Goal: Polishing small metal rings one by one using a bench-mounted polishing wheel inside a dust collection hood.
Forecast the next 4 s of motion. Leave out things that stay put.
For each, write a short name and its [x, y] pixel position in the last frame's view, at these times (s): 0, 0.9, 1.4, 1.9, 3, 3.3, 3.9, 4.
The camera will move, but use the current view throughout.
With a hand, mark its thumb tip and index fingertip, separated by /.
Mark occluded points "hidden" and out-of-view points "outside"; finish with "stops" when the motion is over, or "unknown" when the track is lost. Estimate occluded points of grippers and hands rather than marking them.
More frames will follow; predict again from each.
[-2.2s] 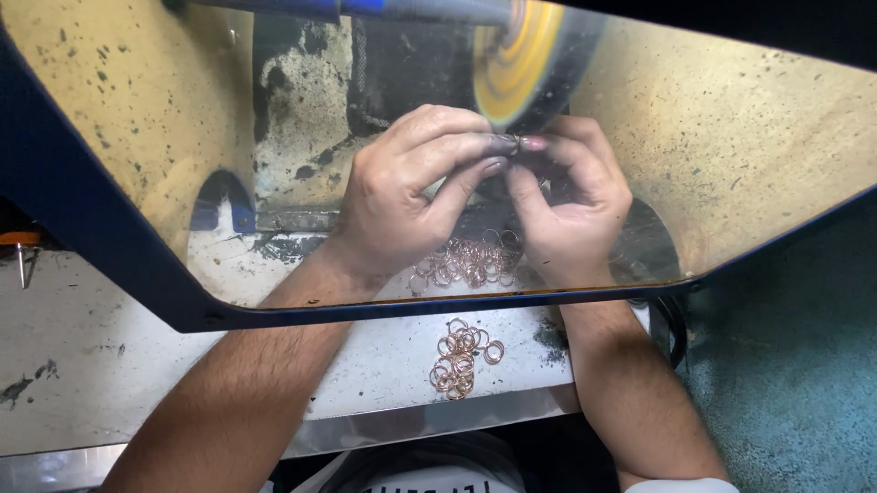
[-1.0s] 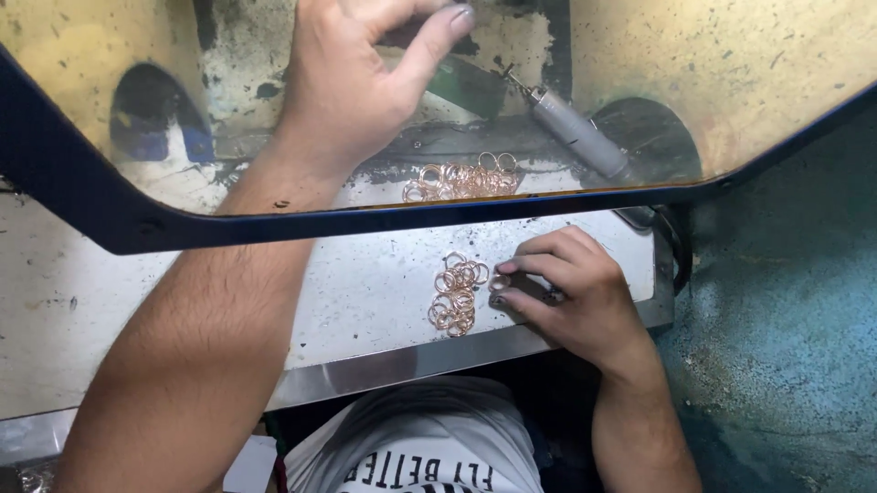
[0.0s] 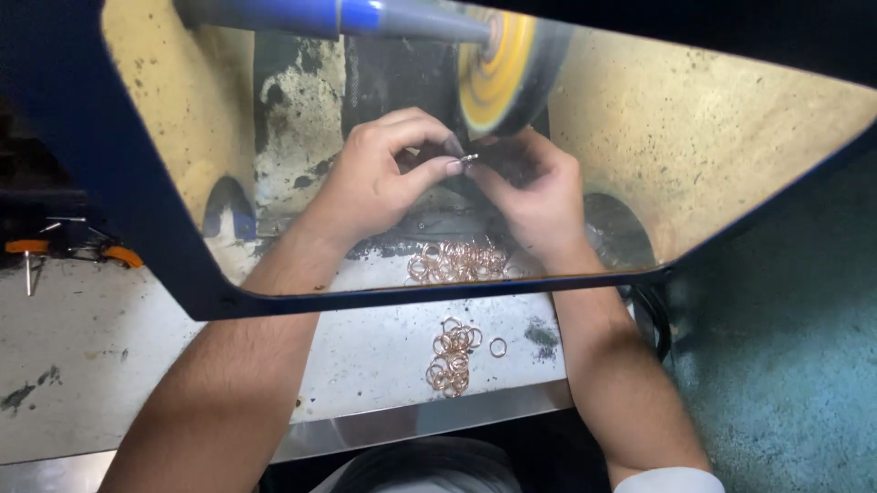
small metal ring: [469, 159] [482, 148] [481, 143] [482, 149] [466, 122] [484, 139] [481, 149] [481, 147]
left hand: [459, 159]/[463, 147] [471, 169]/[465, 159] [463, 153]/[465, 150] [466, 168]/[463, 151] [469, 143]/[483, 140] [484, 158]/[491, 157] [482, 164]/[481, 166] [478, 169]/[476, 170]
right hand: [465, 169]/[480, 147] [484, 164]/[480, 157] [473, 161]/[478, 151] [483, 161]/[491, 155] [476, 138]/[469, 132] [484, 160]/[489, 152] [487, 168]/[487, 156] [488, 167]/[488, 154]

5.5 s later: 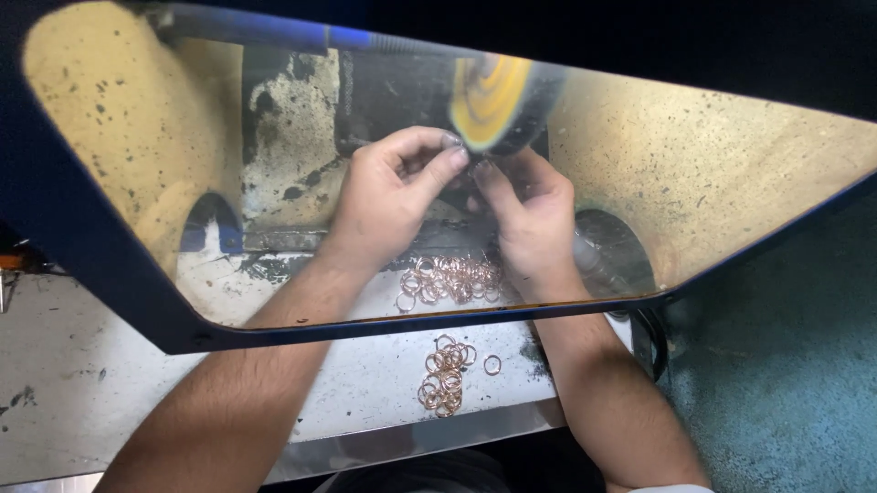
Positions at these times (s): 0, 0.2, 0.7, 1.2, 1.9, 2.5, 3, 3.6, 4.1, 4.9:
small metal ring: [469, 152] [470, 153] [485, 188] [464, 148] [485, 175] [466, 146] [476, 156] [480, 157] [493, 181] [489, 185]
green polishing compound bar: hidden hidden hidden hidden hidden hidden [430, 193] [430, 193] [443, 174] [466, 142]
left hand: [463, 153]/[470, 149] [470, 158]/[476, 152] [475, 191]/[477, 174] [465, 157]/[472, 150] [476, 177]/[477, 169] [463, 147]/[462, 150] [475, 158]/[463, 162] [482, 164]/[466, 168] [495, 186]/[486, 193] [480, 194]/[478, 183]
right hand: [474, 165]/[472, 162] [470, 168]/[472, 165] [489, 197]/[493, 189] [475, 165]/[471, 163] [492, 175]/[496, 168] [470, 158]/[463, 160] [479, 153]/[456, 169] [484, 157]/[462, 163] [483, 182]/[481, 171] [455, 185]/[467, 146]

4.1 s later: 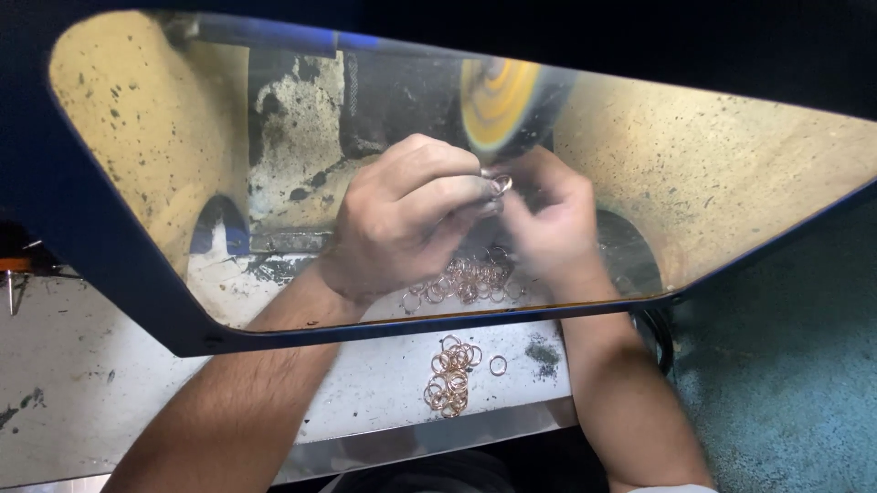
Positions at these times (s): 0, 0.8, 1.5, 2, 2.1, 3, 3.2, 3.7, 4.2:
small metal ring: [502, 183] [498, 188] [496, 181] [484, 159] [478, 156] [494, 179] [479, 156] [507, 200] [485, 180]
green polishing compound bar: [452, 177] [475, 146] hidden hidden hidden hidden hidden hidden hidden
left hand: [504, 189]/[495, 196] [489, 197]/[487, 186] [487, 186]/[482, 182] [480, 160]/[474, 154] [477, 153]/[470, 151] [494, 186]/[490, 180] [478, 158]/[475, 159] [495, 186]/[502, 202] [479, 182]/[480, 166]
right hand: [490, 183]/[487, 172] [462, 187]/[474, 148] [454, 213]/[464, 177] [489, 163]/[471, 147] [485, 158]/[466, 146] [500, 180]/[491, 175] [484, 158]/[471, 159] [503, 198]/[501, 188] [491, 184]/[490, 175]

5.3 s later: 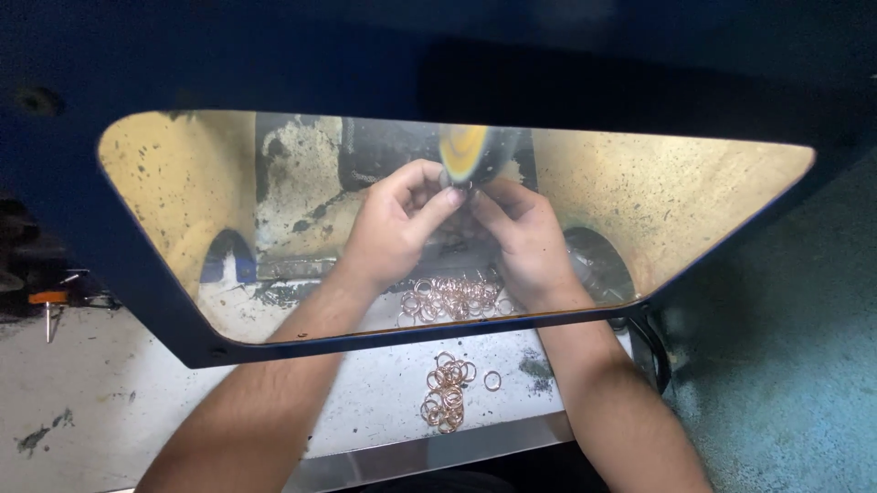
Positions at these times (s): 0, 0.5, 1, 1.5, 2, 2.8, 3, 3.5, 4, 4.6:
left hand: [467, 194]/[468, 191] [458, 198]/[456, 192] [460, 202]/[450, 187] [453, 185]/[456, 184] [457, 187]/[453, 186] [465, 196]/[454, 190] [457, 201]/[452, 194] [464, 201]/[453, 199] [474, 208]/[465, 208] [463, 198]/[461, 192]
right hand: [463, 191]/[453, 187] [467, 189]/[462, 179] [466, 191]/[464, 189] [456, 179]/[449, 184] [464, 183]/[450, 178] [466, 188]/[456, 186] [469, 196]/[465, 189] [463, 204]/[458, 194] [461, 209]/[459, 204] [458, 197]/[462, 184]

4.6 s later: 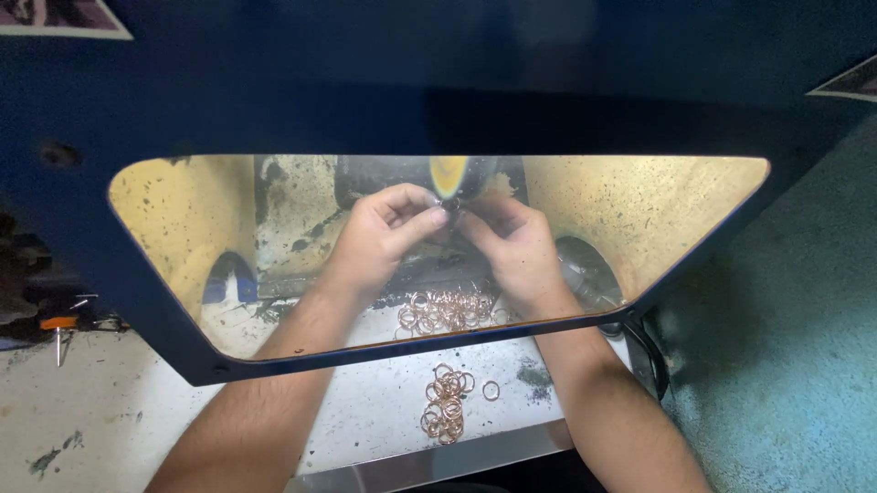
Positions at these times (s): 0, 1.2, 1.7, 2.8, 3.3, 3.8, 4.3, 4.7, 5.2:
left hand: [451, 214]/[449, 208] [447, 222]/[437, 206] [448, 206]/[443, 206] [448, 208]/[448, 208] [454, 231]/[441, 230] [445, 205]/[448, 210] [446, 223]/[446, 214] [452, 221]/[450, 225] [454, 219]/[451, 222]
right hand: [447, 212]/[451, 200] [453, 212]/[454, 214] [451, 204]/[439, 202] [450, 205]/[444, 201] [458, 226]/[454, 217] [452, 205]/[449, 207] [455, 224]/[458, 217] [449, 218]/[450, 207] [460, 213]/[461, 205]

